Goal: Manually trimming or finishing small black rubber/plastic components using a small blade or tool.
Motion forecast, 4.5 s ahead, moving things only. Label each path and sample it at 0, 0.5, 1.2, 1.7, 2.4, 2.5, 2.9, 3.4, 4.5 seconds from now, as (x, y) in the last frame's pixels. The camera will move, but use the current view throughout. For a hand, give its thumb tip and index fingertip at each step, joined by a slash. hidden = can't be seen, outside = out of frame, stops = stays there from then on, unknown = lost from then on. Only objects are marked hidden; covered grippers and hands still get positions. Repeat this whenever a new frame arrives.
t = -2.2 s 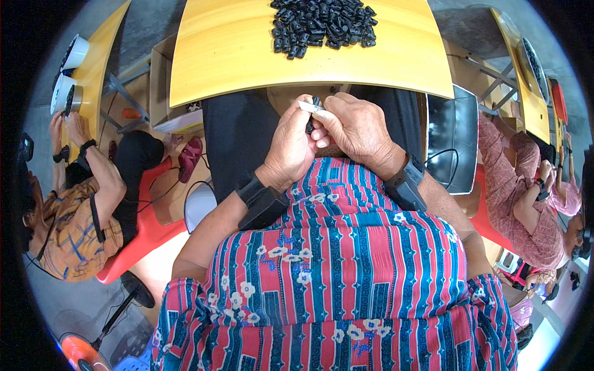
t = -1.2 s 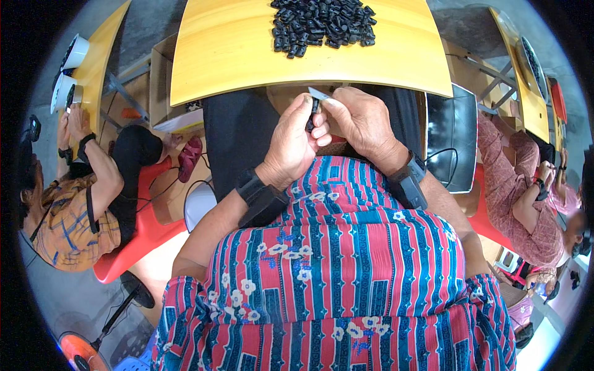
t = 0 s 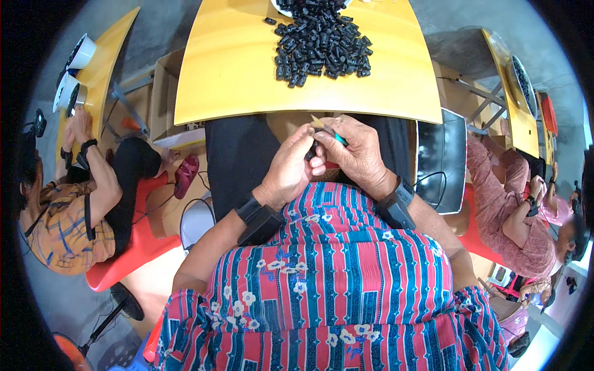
green-handled utility knife: (333, 134) (345, 92) (338, 98) (339, 98) (341, 110) (342, 110) (343, 122) (349, 122) (347, 117)
small black plastic part: hidden hidden (325, 98) (328, 98) (317, 117) (317, 118) (321, 117) (323, 118) (328, 124)
left hand: (308, 127)/(320, 134) (307, 124)/(314, 128) (316, 135)/(323, 137) (304, 123)/(315, 128) (309, 121)/(314, 113) (308, 121)/(315, 113) (310, 117)/(315, 122) (313, 118)/(317, 124) (318, 120)/(331, 124)
right hand: (319, 138)/(318, 128) (332, 98)/(335, 87) (332, 107)/(332, 94) (335, 102)/(338, 94) (321, 127)/(323, 123) (321, 128)/(324, 122) (324, 131)/(324, 107) (328, 131)/(334, 112) (327, 138)/(326, 118)

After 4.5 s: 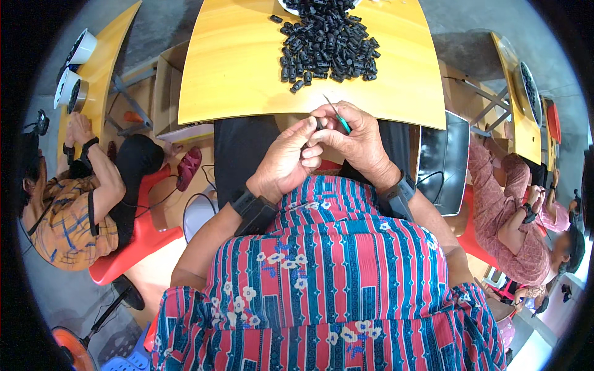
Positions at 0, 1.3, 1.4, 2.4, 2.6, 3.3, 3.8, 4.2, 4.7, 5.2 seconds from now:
green-handled utility knife: (338, 117) (340, 116) (342, 115) (341, 116) (341, 116) (338, 117) (314, 128) (313, 126) stops
small black plastic part: (318, 123) (320, 123) (320, 123) (318, 122) (319, 121) (307, 118) stops
left hand: (309, 119)/(322, 123) (311, 118)/(322, 119) (312, 118)/(324, 118) (309, 117)/(325, 118) (307, 119)/(323, 122) (298, 111)/(311, 120) (295, 113)/(307, 122) stops
right hand: (317, 137)/(317, 117) (315, 138)/(316, 115) (315, 138)/(316, 116) (318, 133)/(318, 116) (317, 133)/(315, 115) (325, 126)/(329, 117) (311, 136)/(321, 129) (311, 133)/(318, 125) (310, 131)/(321, 129) (310, 130)/(318, 125)

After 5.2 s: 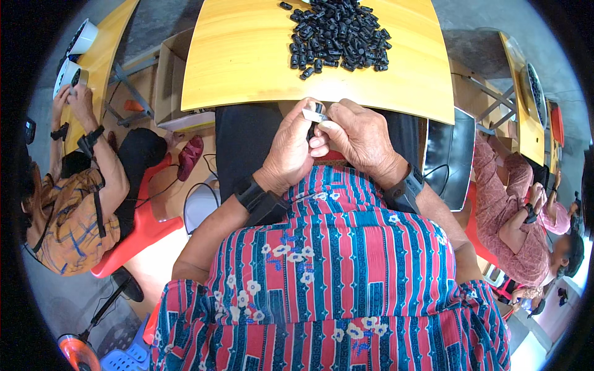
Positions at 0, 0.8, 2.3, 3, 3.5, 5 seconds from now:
green-handled utility knife: (324, 118) (328, 125) (325, 124) (325, 122) (324, 122) (338, 128)
small black plastic part: (318, 109) (324, 115) (321, 117) (321, 117) (321, 116) (314, 127)
right hand: (323, 126)/(331, 121) (327, 133)/(332, 123) (325, 132)/(331, 128) (325, 129)/(331, 130) (324, 128)/(331, 128) (327, 129)/(324, 108)

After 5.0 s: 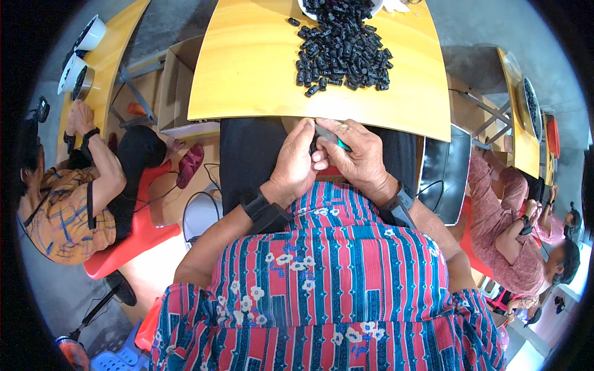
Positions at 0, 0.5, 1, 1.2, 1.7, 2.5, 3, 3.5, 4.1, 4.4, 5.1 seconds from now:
green-handled utility knife: (337, 141) (340, 100) (344, 100) (357, 110) (368, 128) (371, 127) (370, 129) (362, 129) (350, 140) (348, 143) (344, 136)
small black plastic part: (315, 139) (323, 149) (323, 144) (325, 148) (334, 160) hidden hidden hidden hidden hidden hidden
small black plastic part: (312, 91) (327, 99) (336, 101) (341, 112) (348, 146) (346, 140) (349, 137) (345, 139) (340, 137) (343, 135) (340, 128)
left hand: (309, 121)/(326, 120) (319, 133)/(330, 144) (318, 130)/(332, 132) (324, 132)/(335, 132) (335, 136)/(354, 139) (335, 137)/(343, 142) (338, 137)/(344, 142) (339, 134)/(347, 141) (331, 130)/(338, 137) (332, 132)/(339, 137) (332, 126)/(337, 133)
right hand: (327, 141)/(325, 121) (335, 106)/(333, 91) (341, 106)/(342, 98) (345, 118)/(349, 109) (351, 148)/(350, 138) (354, 142)/(346, 130) (349, 143)/(345, 129) (348, 137)/(341, 131) (352, 147)/(353, 144) (346, 151)/(351, 145) (343, 142)/(348, 143)

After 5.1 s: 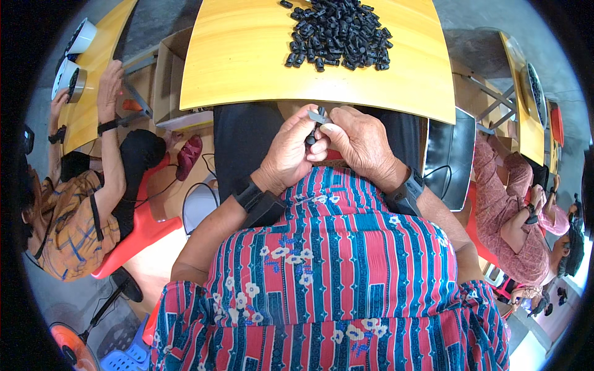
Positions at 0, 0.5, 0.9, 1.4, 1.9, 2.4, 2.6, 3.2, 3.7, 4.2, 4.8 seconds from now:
green-handled utility knife: (327, 121) (325, 116) (326, 119) (325, 120) (325, 120) (326, 120) (326, 115) (326, 117) (330, 108) (331, 127) (339, 121)

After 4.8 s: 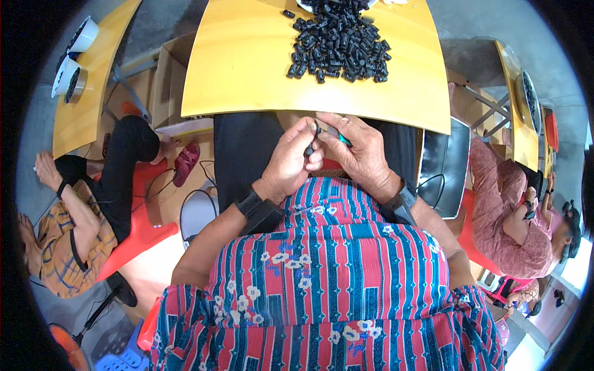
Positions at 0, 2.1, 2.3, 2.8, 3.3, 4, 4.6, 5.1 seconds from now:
green-handled utility knife: (338, 135) (354, 99) (355, 116) (356, 137) (349, 147) (342, 136) (345, 139) (331, 143)
small black plastic part: (320, 76) (327, 105) (324, 133) (326, 144) (327, 146) (322, 141) (322, 149) (316, 150)
left hand: (309, 124)/(319, 129) (304, 131)/(315, 132) (311, 134)/(318, 131) (317, 140)/(323, 137) (314, 140)/(319, 140) (312, 138)/(319, 142) (313, 140)/(328, 143) (308, 139)/(316, 147)
right hand: (325, 137)/(323, 117) (329, 113)/(337, 102) (327, 138)/(336, 125) (327, 154)/(336, 134) (325, 156)/(328, 139) (321, 153)/(322, 132) (321, 159)/(320, 139) (330, 155)/(336, 144)

